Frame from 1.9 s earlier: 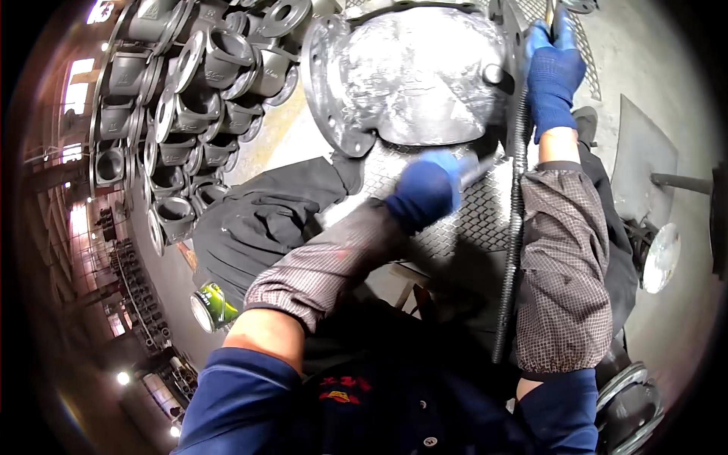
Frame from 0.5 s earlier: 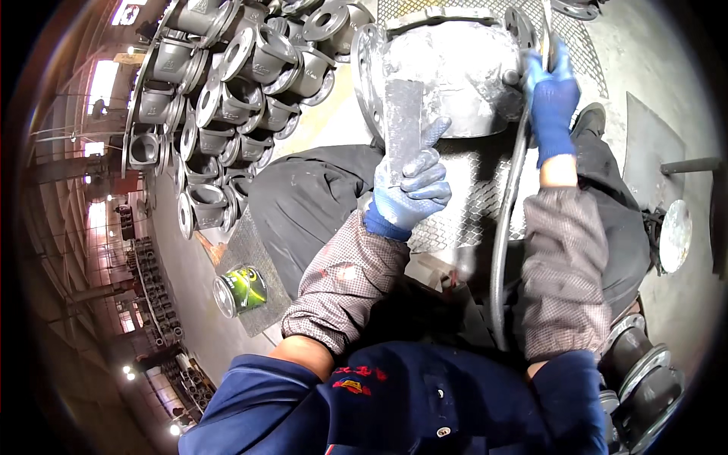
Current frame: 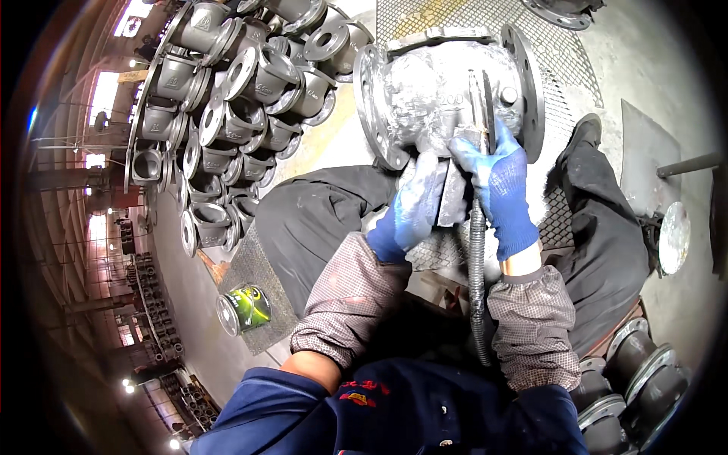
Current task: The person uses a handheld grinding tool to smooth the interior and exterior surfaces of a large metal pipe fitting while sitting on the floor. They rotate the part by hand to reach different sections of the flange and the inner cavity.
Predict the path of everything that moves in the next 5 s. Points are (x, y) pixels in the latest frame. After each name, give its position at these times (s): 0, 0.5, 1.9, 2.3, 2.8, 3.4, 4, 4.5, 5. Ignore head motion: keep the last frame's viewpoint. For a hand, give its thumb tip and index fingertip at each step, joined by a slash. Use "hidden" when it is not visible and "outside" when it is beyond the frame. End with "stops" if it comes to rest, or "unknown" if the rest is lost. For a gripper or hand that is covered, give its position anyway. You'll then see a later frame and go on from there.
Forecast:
large flanged metal valve body: (446, 97) (446, 97) (460, 150) (461, 171) (464, 142) (462, 148) (462, 149) (470, 130) (480, 116)
folded gray sandpaper: (450, 193) (373, 40) hidden hidden (479, 143) (424, 139) (358, 152) (362, 112) hidden
corrugated air hose with metal nozzle: (478, 222) (522, 208) (536, 260) (547, 284) (550, 266) (541, 259) (545, 278) (567, 258) (597, 233)
narrow metal putty spatula: (489, 108) (571, 88) (575, 151) (587, 160) (605, 160) (598, 156) (589, 173) (601, 144) (600, 99)
left hand: (451, 175)/(466, 183) (379, 54)/(353, 55) (358, 159)/(373, 150) (347, 129)/(345, 126) (525, 139)/(517, 136) (413, 156)/(413, 141) (361, 170)/(373, 158) (365, 119)/(384, 114) (366, 74)/(386, 68)
right hand: (453, 142)/(474, 116) (531, 103)/(534, 96) (559, 161)/(550, 157) (565, 167)/(551, 168) (577, 170)/(570, 173) (569, 164)/(566, 166) (565, 191)/(556, 185) (573, 162)/(565, 162) (591, 98)/(582, 100)

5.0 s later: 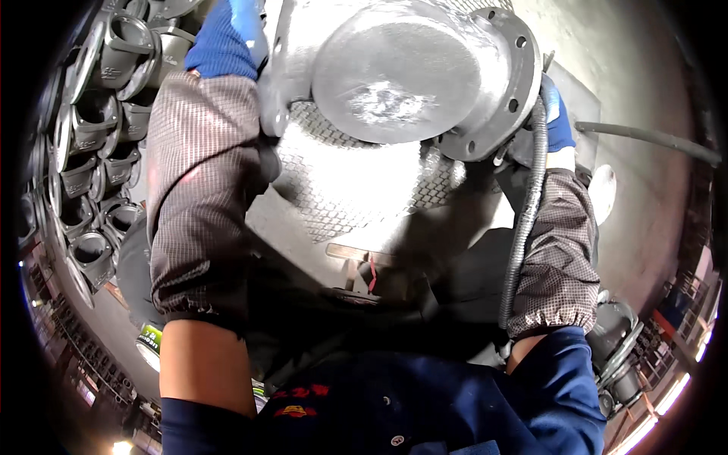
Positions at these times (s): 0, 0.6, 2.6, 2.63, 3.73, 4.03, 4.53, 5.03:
large flanged metal valve body: (398, 68) (381, 14) (353, 118) (355, 117) (382, 74) (382, 63) (358, 29) (371, 20)
corrugated air hose with metal nozzle: (530, 199) (487, 147) (482, 222) (484, 221) (509, 184) (499, 179) (482, 147) (473, 151)
narrow metal putty spatula: (548, 63) (521, 52) (513, 74) (516, 74) (533, 63) (524, 60) (504, 30) (507, 26)
left hand: (235, 20)/(263, 9) (237, 15)/(256, 13) (206, 113)/(226, 104) (211, 112)/(231, 104) (234, 36)/(263, 36) (240, 44)/(265, 46) (217, 10)/(233, 10) outside
right hand: (539, 60)/(522, 57) (501, 60)/(484, 54) (485, 91)/(469, 83) (488, 93)/(470, 86) (519, 65)/(495, 64) (508, 69)/(488, 64) (486, 36)/(462, 33) (479, 38)/(463, 31)

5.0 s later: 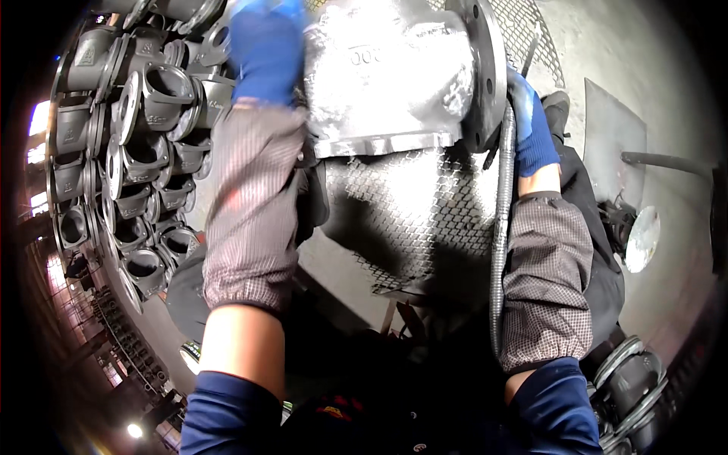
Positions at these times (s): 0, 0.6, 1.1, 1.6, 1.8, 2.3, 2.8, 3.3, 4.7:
large flanged metal valve body: (387, 71) (381, 90) (378, 84) (367, 88) (367, 88) (367, 88) (367, 88) (367, 88) (370, 102)
folded gray sandpaper: hidden hidden (254, 96) (261, 104) (284, 147) (332, 229) (311, 277) (350, 279) hidden
corrugated air hose with metal nozzle: (504, 199) (490, 212) (488, 230) (511, 228) (509, 221) (497, 248) (363, 356) (397, 356) (358, 348)
narrow metal putty spatula: (530, 55) (516, 60) (524, 101) (544, 118) (545, 104) (567, 108) (383, 286) (400, 262) (408, 188)
left hand: (287, 10)/(283, 14) (336, 79)/(324, 71) (262, 121)/(258, 102) (272, 134)/(272, 110) (243, 59)/(254, 40) (311, 233)/(317, 231) (296, 245)/(370, 254) (335, 267)/(351, 261) (244, 106)/(271, 84)
right hand: (503, 73)/(487, 66) (485, 77)/(470, 68) (504, 106)/(486, 103) (525, 124)/(505, 122) (521, 116)/(503, 112) (520, 126)/(497, 111) (371, 283)/(347, 295) (370, 287)/(369, 296) (413, 221)/(406, 212)

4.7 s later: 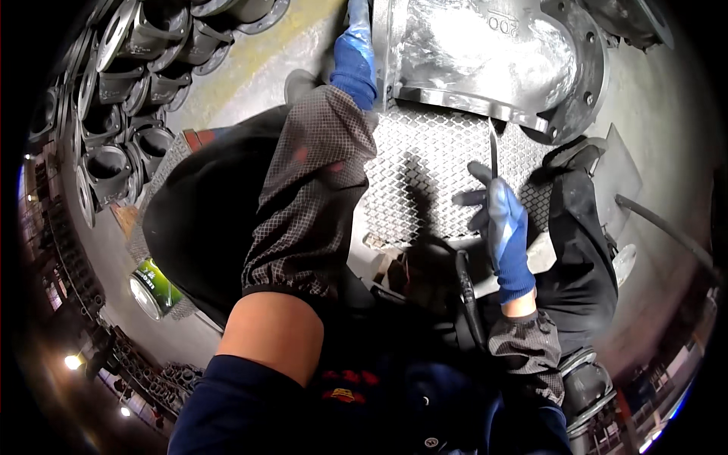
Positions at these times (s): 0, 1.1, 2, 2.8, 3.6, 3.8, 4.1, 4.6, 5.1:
large flanged metal valve body: (483, 59) (492, 77) (492, 78) (491, 74) (494, 71) (498, 71) (494, 72) (494, 71) (485, 73)
narrow metal putty spatula: (494, 150) (455, 128) (461, 135) (464, 125) (464, 125) (469, 119) (458, 116) (536, 146) (587, 179)
left hand: outside (350, 18)/(383, 5) (351, 18)/(378, 4) (352, 14)/outside (353, 16)/(364, 0) (357, 16)/(366, 1) (355, 16)/(363, 2) (363, 1)/outside (457, 162)/(471, 134)
right hand: (496, 183)/(475, 172) (449, 181)/(465, 138) (461, 178)/(462, 147) (484, 168)/(483, 133) (494, 171)/(478, 137) (502, 155)/(485, 122) (495, 147)/(482, 122) (550, 197)/(551, 159) (576, 222)/(588, 192)

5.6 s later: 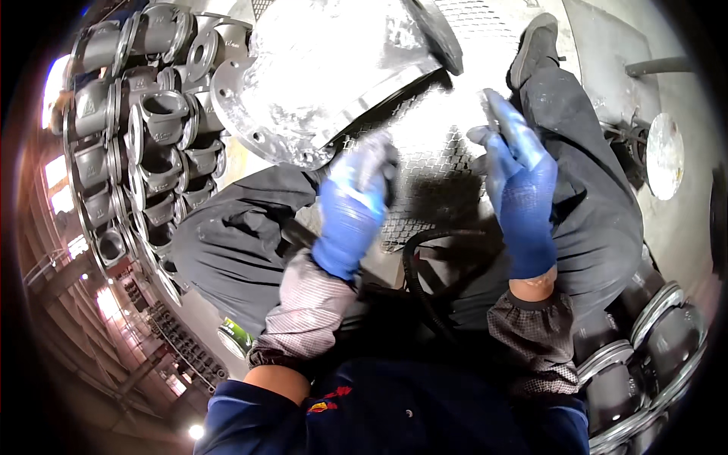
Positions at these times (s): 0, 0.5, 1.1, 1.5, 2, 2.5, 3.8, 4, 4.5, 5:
large flanged metal valve body: (332, 71) (334, 59) (335, 58) (349, 64) (357, 60) (356, 59) (345, 49) (337, 57) (348, 53) (344, 53)
folded gray sandpaper: (384, 159) (367, 109) (368, 109) (439, 138) (357, 114) (352, 113) (339, 78) (328, 89) (334, 94) (339, 105)
narrow metal putty spatula: (487, 105) (429, 84) (425, 88) (455, 83) (436, 87) (440, 81) (650, 205) (646, 196) (644, 197) (539, 136)
left hand: (381, 155)/(385, 140) (362, 113)/(367, 77) (366, 108)/(366, 79) (405, 139)/(435, 93) (365, 119)/(365, 85) (357, 122)/(355, 95) (359, 82)/(353, 71) (349, 90)/(345, 76) (357, 91)/(352, 82) (353, 105)/(346, 89)
right hand: (497, 131)/(492, 96) (458, 127)/(450, 102) (457, 131)/(444, 102) (478, 126)/(470, 99) (459, 122)/(450, 97) (462, 116)/(454, 92) (645, 233)/(654, 211) (643, 223)/(649, 204) (643, 213)/(647, 197) (555, 160)/(548, 135)

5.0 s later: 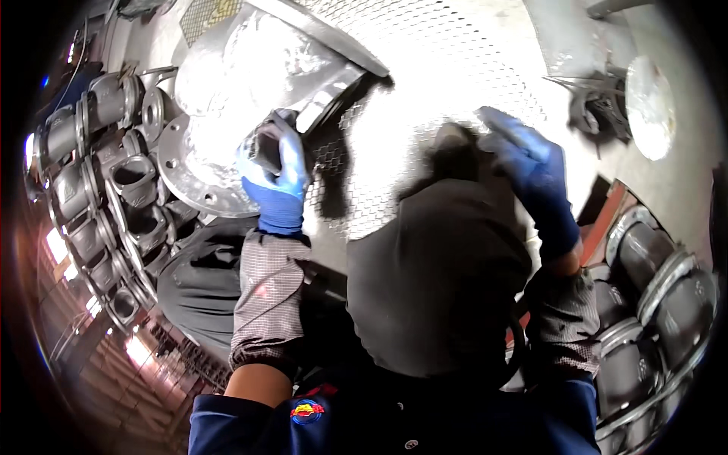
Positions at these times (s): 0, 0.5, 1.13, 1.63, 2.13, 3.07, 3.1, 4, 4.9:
folded gray sandpaper: (267, 148) (261, 170) stops
narrow metal putty spatula: (482, 118) (368, 88) (364, 89) (357, 89) (354, 88) stops
left hand: (279, 144)/(272, 129) (256, 162)/(258, 132) (243, 172)/(253, 142) (244, 176)/(253, 146) (238, 180)/(244, 150) (258, 158)/(256, 139) (268, 156)/(260, 138) stops
right hand: (508, 142)/(494, 114) (397, 109)/(387, 90) (395, 114)/(379, 93) (388, 115)/(368, 90) (388, 111)/(366, 89) (384, 111)/(366, 90) (384, 109)/(365, 89) (385, 110)/(363, 89) (350, 112)/(334, 80)

